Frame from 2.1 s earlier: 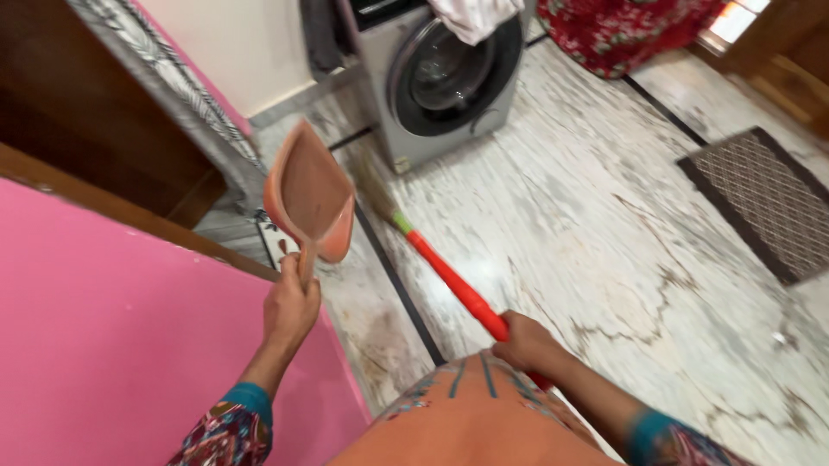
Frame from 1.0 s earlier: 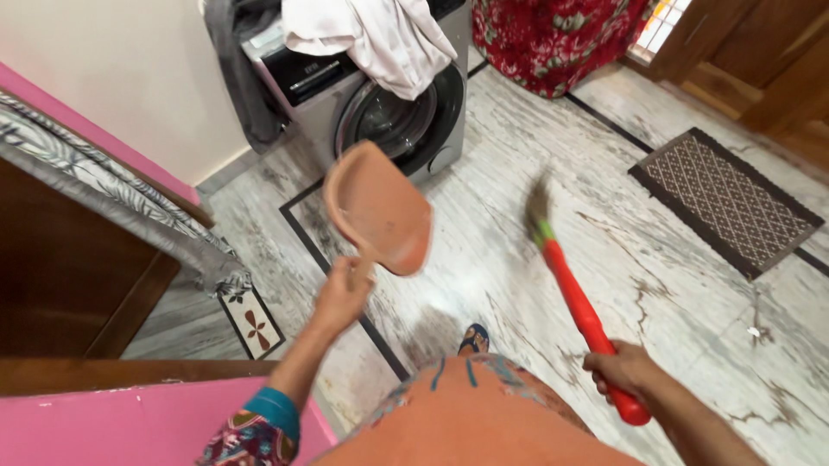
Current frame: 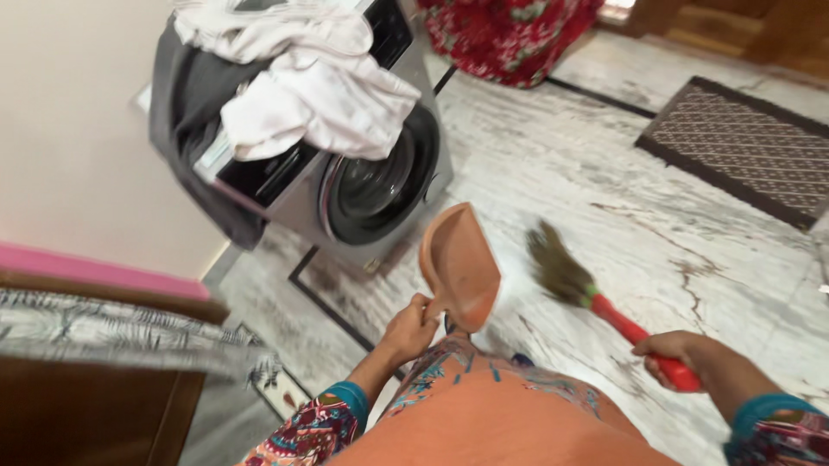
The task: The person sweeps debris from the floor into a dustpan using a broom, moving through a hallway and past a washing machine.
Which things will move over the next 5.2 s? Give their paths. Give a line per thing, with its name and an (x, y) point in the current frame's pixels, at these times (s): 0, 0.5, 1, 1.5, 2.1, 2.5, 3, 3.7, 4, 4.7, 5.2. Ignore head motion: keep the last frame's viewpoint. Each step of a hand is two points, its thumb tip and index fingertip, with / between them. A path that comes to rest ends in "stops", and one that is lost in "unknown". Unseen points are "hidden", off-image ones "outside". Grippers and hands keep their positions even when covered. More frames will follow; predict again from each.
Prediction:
orange-brown plastic dustpan: (460, 267) (348, 73) (377, 179) (431, 22) (405, 104) (438, 99) outside (500, 6) (521, 21) (570, 39) (710, 136)
grass broom with red handle: (604, 308) (499, 167) (471, 243) (569, 191) (465, 74) (541, 177) (592, 95) (491, 104) (549, 170) (546, 112) (633, 270)
left hand: (437, 316)/(429, 301) (331, 140)/(324, 129) (355, 202)/(356, 192) (393, 81)/(396, 69) (390, 118)/(387, 116) (412, 117)/(412, 111) outside (464, 22)/(466, 22) (480, 30)/(482, 30) (532, 32)/(536, 31) (648, 118)/(655, 116)
right hand: (632, 352)/(647, 358) (494, 254)/(511, 242) (469, 282)/(469, 288) (517, 231)/(524, 238) (466, 111)/(469, 119) (527, 221)/(529, 231) (524, 137)/(535, 156) (478, 114)/(493, 122) (501, 198)/(510, 210) (529, 174)/(535, 183) (573, 302)/(572, 315)

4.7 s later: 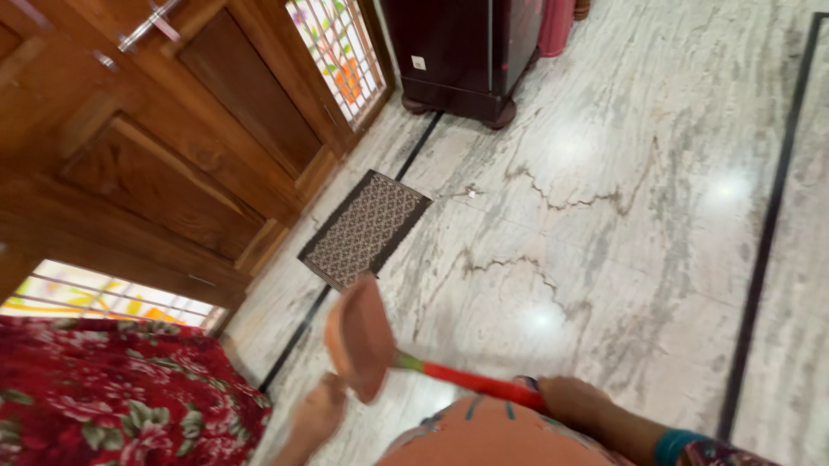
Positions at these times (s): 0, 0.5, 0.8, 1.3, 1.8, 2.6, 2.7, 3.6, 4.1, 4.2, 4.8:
orange-brown plastic dustpan: (360, 339) (523, 233) (667, 85) (687, 200) (469, 125) (802, 118) (708, 163) outside (688, 169) (641, 169) outside
grass broom with red handle: (447, 374) (625, 297) (752, 202) (808, 331) (606, 215) outside (813, 298) outside (790, 287) (752, 286) outside
left hand: (343, 386)/(338, 378) (501, 281)/(489, 273) (612, 166)/(606, 150) (627, 218)/(634, 204) (438, 148)/(433, 145) (716, 152)/(714, 141) (654, 181)/(660, 167) (726, 75)/(718, 56) (655, 199)/(648, 182) (610, 195)/(609, 183) (626, 40)/(622, 20)
right hand: (537, 407)/(543, 397) (691, 365)/(700, 366) (796, 351)/(809, 352) (770, 369)/(788, 381) (619, 283)/(630, 290) (821, 295)/(827, 302) (776, 334)/(788, 343) outside (767, 335)/(776, 342) (739, 333)/(744, 338) (812, 166)/(805, 164)

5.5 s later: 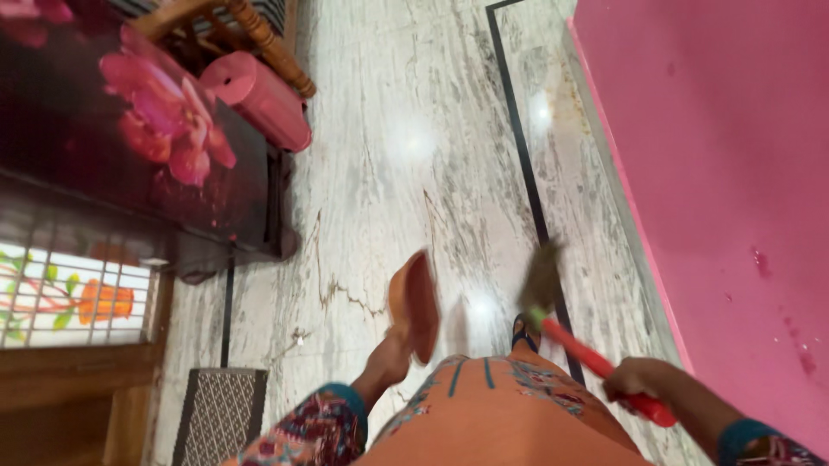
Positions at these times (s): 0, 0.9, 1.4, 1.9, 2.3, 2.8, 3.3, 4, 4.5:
orange-brown plastic dustpan: (414, 307) (426, 169) (399, 235) (250, 175) (382, 77) (426, 109) (297, 62) (450, 51) (332, 81)
grass broom with red handle: (567, 339) (550, 148) (521, 261) (396, 146) (502, 53) (525, 132) (441, 2) (562, 64) (440, 39)
left hand: (409, 346)/(406, 327) (420, 224)/(409, 215) (395, 269)/(382, 261) (277, 214)/(260, 222) (382, 122)/(375, 120) (427, 136)/(413, 133) (328, 106)/(310, 107) (444, 70)/(436, 80) (344, 88)/(339, 112)
right hand: (607, 396)/(616, 402) (584, 240)/(586, 235) (542, 308)/(551, 309) (486, 200)/(483, 195) (534, 134)/(546, 125) (575, 150)/(583, 150) (529, 26)/(525, 30) (569, 92)/(573, 95) (488, 52)/(489, 59)

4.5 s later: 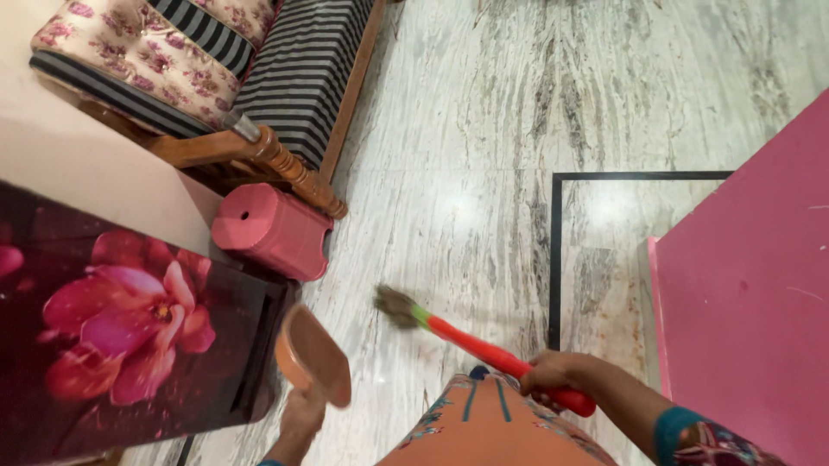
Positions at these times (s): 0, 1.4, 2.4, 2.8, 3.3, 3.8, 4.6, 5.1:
orange-brown plastic dustpan: (312, 357) (380, 221) (442, 219) (312, 169) (427, 87) (455, 145) (476, 88) (519, 231)
grass broom with red handle: (460, 338) (521, 172) (518, 148) (444, 87) (497, 37) (476, 80) (469, 83) (468, 170)
left hand: (325, 379)/(316, 401) (411, 246)/(399, 256) (452, 222)/(443, 238) (362, 186)/(349, 196) (444, 107)/(439, 114) (478, 146)/(473, 157) (497, 94)/(490, 103) (538, 220)/(544, 235)
right hand: (524, 392)/(525, 392) (597, 173)/(589, 179) (564, 138)/(568, 133) (520, 78)/(518, 86) (522, 44)/(527, 42) (510, 53)/(512, 54) (485, 76)/(484, 76) (491, 148)/(491, 144)

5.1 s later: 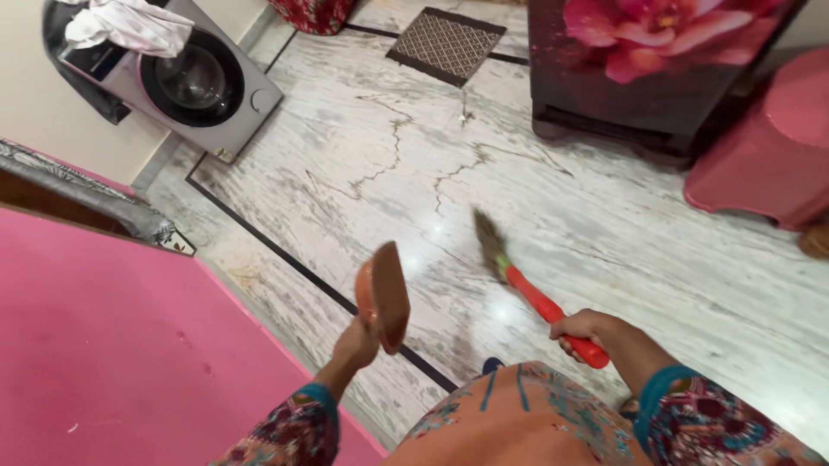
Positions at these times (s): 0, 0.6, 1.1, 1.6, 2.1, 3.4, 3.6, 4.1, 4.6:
orange-brown plastic dustpan: (383, 298) (463, 245) (391, 256) (255, 271) (373, 285) (332, 235) (327, 228) (247, 143) (249, 219)
grass broom with red handle: (523, 285) (609, 275) (466, 253) (387, 210) (444, 246) (408, 203) (408, 171) (341, 128) (294, 199)
left hand: (381, 323)/(370, 323) (427, 287)/(429, 269) (386, 294)/(378, 292) (304, 302)/(285, 309) (381, 295)/(392, 307) (346, 252)/(338, 256) (346, 243)/(332, 248) (283, 164)/(277, 168) (259, 231)/(251, 236)
right hand: (549, 335)/(559, 340) (622, 329)/(631, 337) (484, 279)/(496, 282) (455, 227)/(456, 220) (480, 242)/(476, 244) (428, 202)/(433, 200) (442, 177)/(445, 169) (368, 145)/(376, 143) (321, 191)/(328, 195)

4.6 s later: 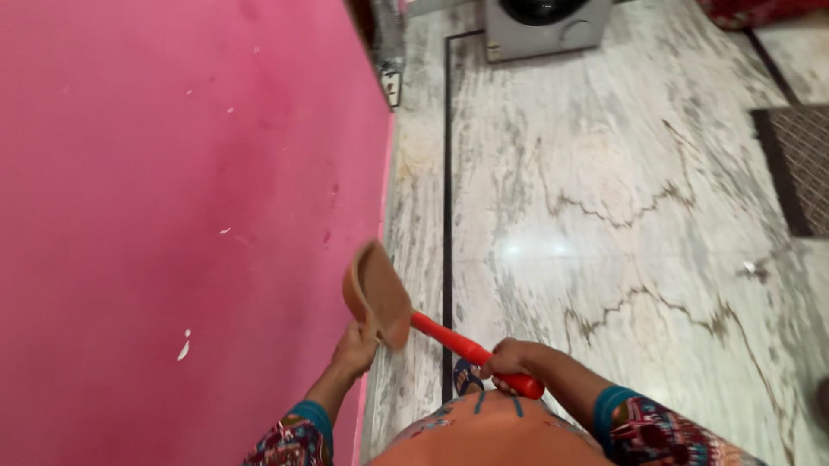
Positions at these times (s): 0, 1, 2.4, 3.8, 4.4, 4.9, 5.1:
orange-brown plastic dustpan: (377, 295) (342, 134) (384, 135) outside (326, 101) outside outside
grass broom with red handle: (443, 335) (432, 127) (514, 91) (443, 15) (365, 62) (456, 34) outside
left hand: (373, 331)/(362, 321) (345, 192)/(335, 179) (387, 160)/(377, 159) (350, 9)/(349, 6) (329, 103)/(328, 117) (366, 22)/(364, 23) outside
right hand: (482, 376)/(487, 377) (456, 197)/(470, 186) (516, 129)/(520, 133) (430, 61)/(437, 66) (379, 83)/(383, 88) (450, 56)/(453, 55) (432, 14)/(435, 17)

